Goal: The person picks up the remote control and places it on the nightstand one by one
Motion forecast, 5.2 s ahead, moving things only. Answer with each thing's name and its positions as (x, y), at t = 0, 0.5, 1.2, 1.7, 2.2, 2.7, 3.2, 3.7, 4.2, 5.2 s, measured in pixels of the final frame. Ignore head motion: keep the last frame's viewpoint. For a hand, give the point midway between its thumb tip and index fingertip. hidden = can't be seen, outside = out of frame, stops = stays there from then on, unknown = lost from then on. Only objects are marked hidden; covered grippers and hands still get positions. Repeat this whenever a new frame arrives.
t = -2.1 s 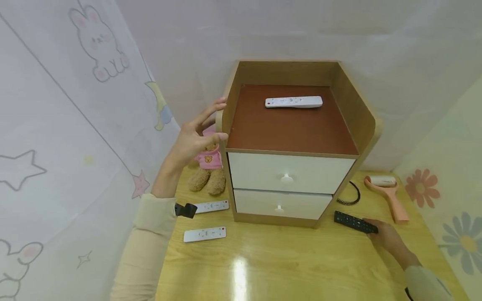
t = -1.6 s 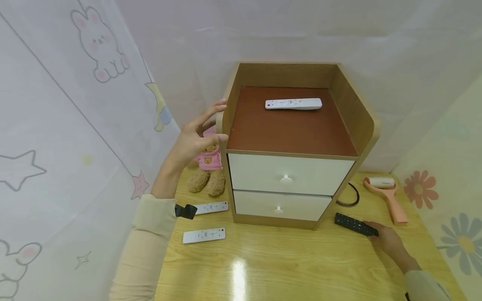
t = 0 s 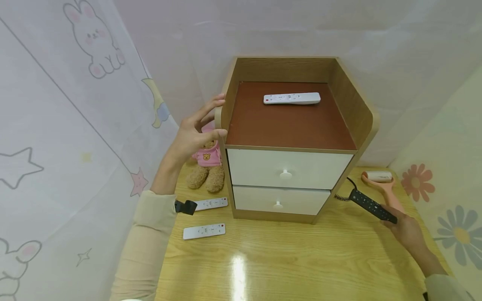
black remote control: (373, 207) (375, 200) (385, 189) (391, 182) (397, 176) (403, 171) (408, 163) (414, 157) (416, 149) (423, 131)
right hand: (376, 215) (379, 208) (387, 197) (394, 190) (400, 184) (408, 181) (412, 173) (419, 164) (422, 157) (426, 140)

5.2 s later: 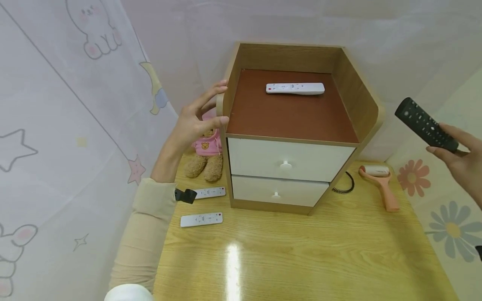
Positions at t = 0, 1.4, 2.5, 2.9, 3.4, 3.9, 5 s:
black remote control: (428, 127) (434, 104) (417, 87) (407, 86) (397, 83) (384, 75) hidden
right hand: (430, 136) (440, 113) (426, 93) (415, 91) (406, 87) (393, 80) unknown

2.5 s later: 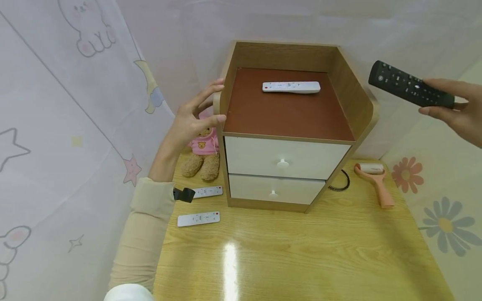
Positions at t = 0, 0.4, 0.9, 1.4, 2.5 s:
black remote control: (411, 86) (402, 85) (392, 81) (379, 74) hidden
right hand: (419, 92) (409, 89) (400, 86) (388, 79) unknown

